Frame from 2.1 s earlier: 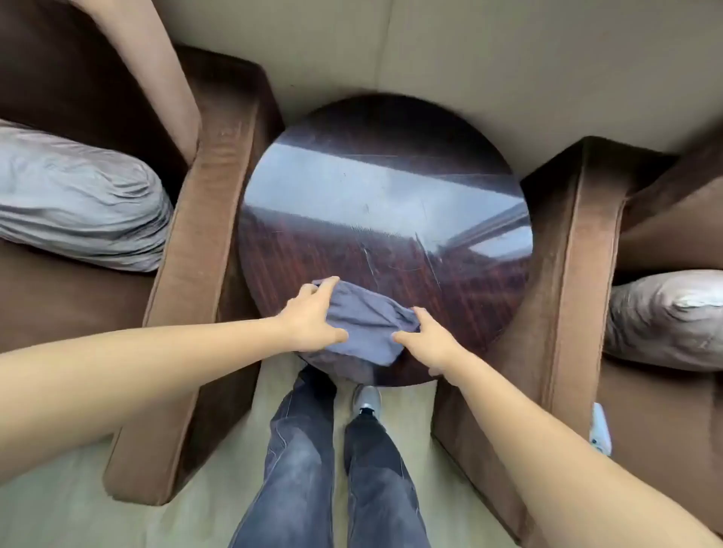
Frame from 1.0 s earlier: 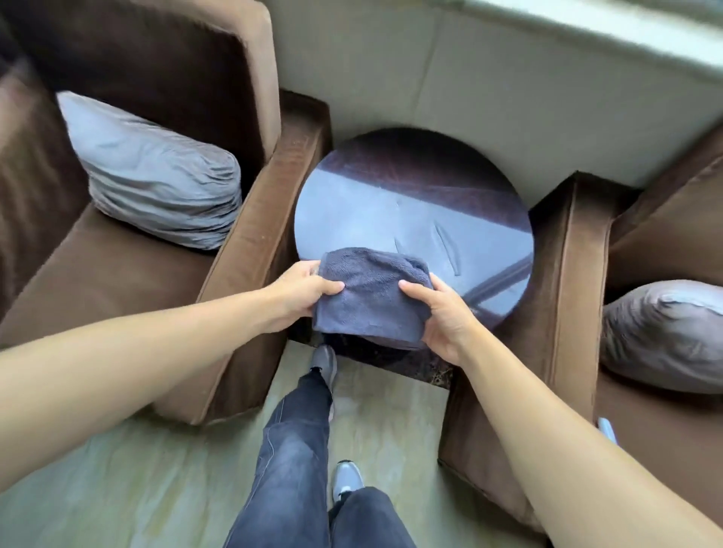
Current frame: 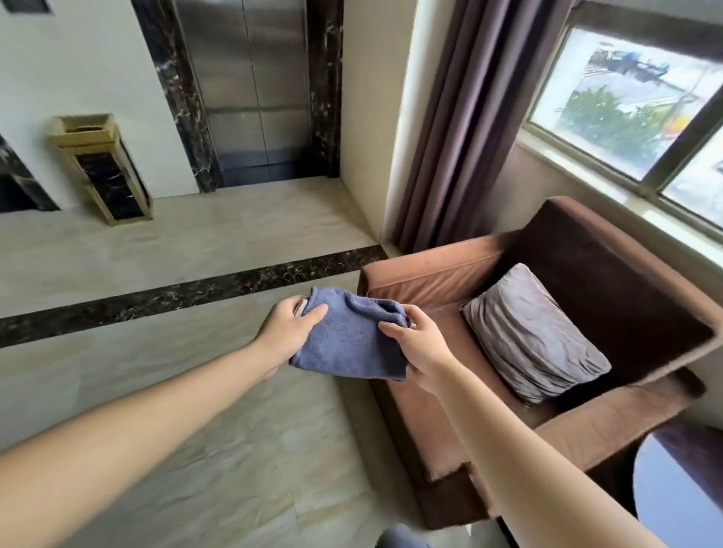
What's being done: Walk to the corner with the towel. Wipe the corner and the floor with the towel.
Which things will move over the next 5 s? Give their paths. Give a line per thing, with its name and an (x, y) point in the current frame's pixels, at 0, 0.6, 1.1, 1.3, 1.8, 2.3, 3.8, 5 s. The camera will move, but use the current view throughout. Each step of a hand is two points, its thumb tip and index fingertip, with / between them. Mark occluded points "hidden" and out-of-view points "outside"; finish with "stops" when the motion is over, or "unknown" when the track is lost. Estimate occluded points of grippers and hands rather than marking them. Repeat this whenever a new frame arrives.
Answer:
folded blue-gray towel: (351, 334) (354, 221) (359, 181) (352, 172) (348, 171) (358, 233) (342, 197) (337, 187)
left hand: (327, 307)/(323, 317) (339, 202)/(335, 213) (347, 167)/(348, 168) (342, 160)/(342, 164) (339, 165)/(339, 169) (351, 233)/(350, 235) (335, 216)/(329, 213) (318, 184)/(311, 181)
right hand: (378, 327)/(383, 312) (374, 215)/(378, 211) (376, 175)/(377, 172) (365, 169)/(367, 166) (359, 171)/(359, 170) (365, 233)/(369, 228) (336, 197)/(340, 194) (332, 188)/(334, 185)

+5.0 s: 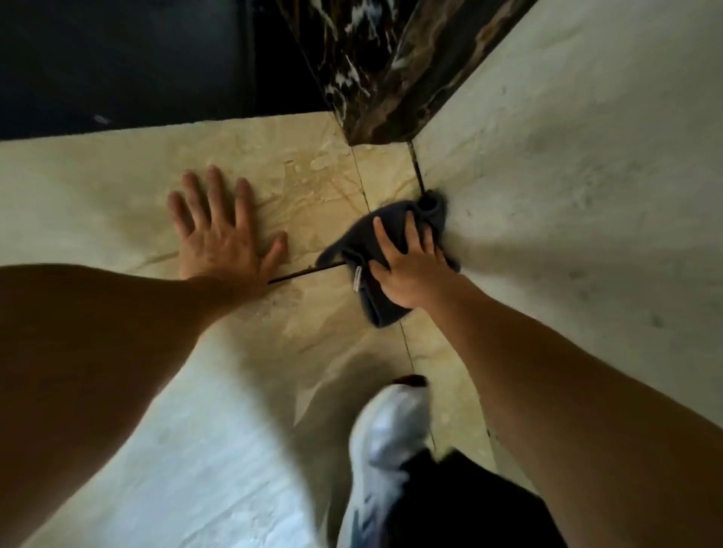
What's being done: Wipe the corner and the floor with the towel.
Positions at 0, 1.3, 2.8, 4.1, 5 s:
folded blue-gray towel: (395, 254) (365, 216) outside (287, 187) (386, 241)
left hand: (282, 233)/(237, 178) (282, 235)/(240, 183) (145, 130)/(67, 81) (142, 125)/(59, 72) (368, 248)/(340, 206)
right hand: (370, 261)/(379, 217) (333, 234)/(345, 186) outside (248, 211)/(256, 157) (400, 265)/(422, 223)

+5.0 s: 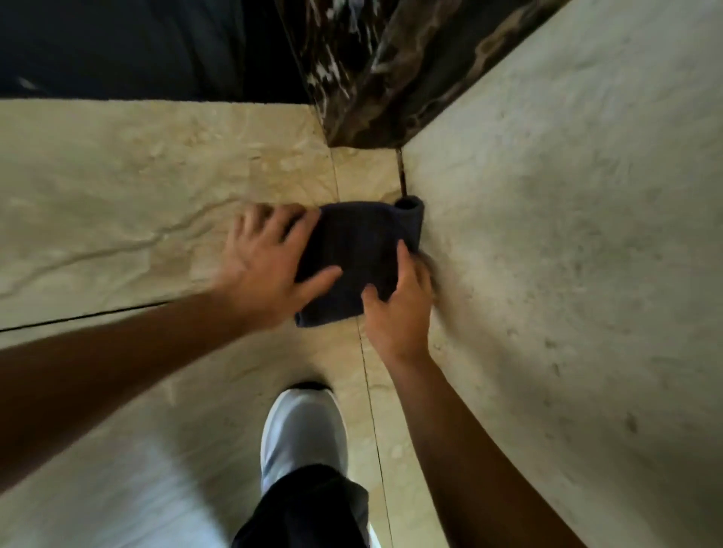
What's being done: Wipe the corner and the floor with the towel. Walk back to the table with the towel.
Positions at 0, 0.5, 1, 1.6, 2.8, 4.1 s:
folded blue-gray towel: (356, 260) (342, 295) outside hidden hidden hidden
left hand: (331, 268)/(308, 213) (333, 292)/(328, 285) outside unknown
right hand: (369, 287)/(400, 242) (362, 307)/(374, 299) outside unknown

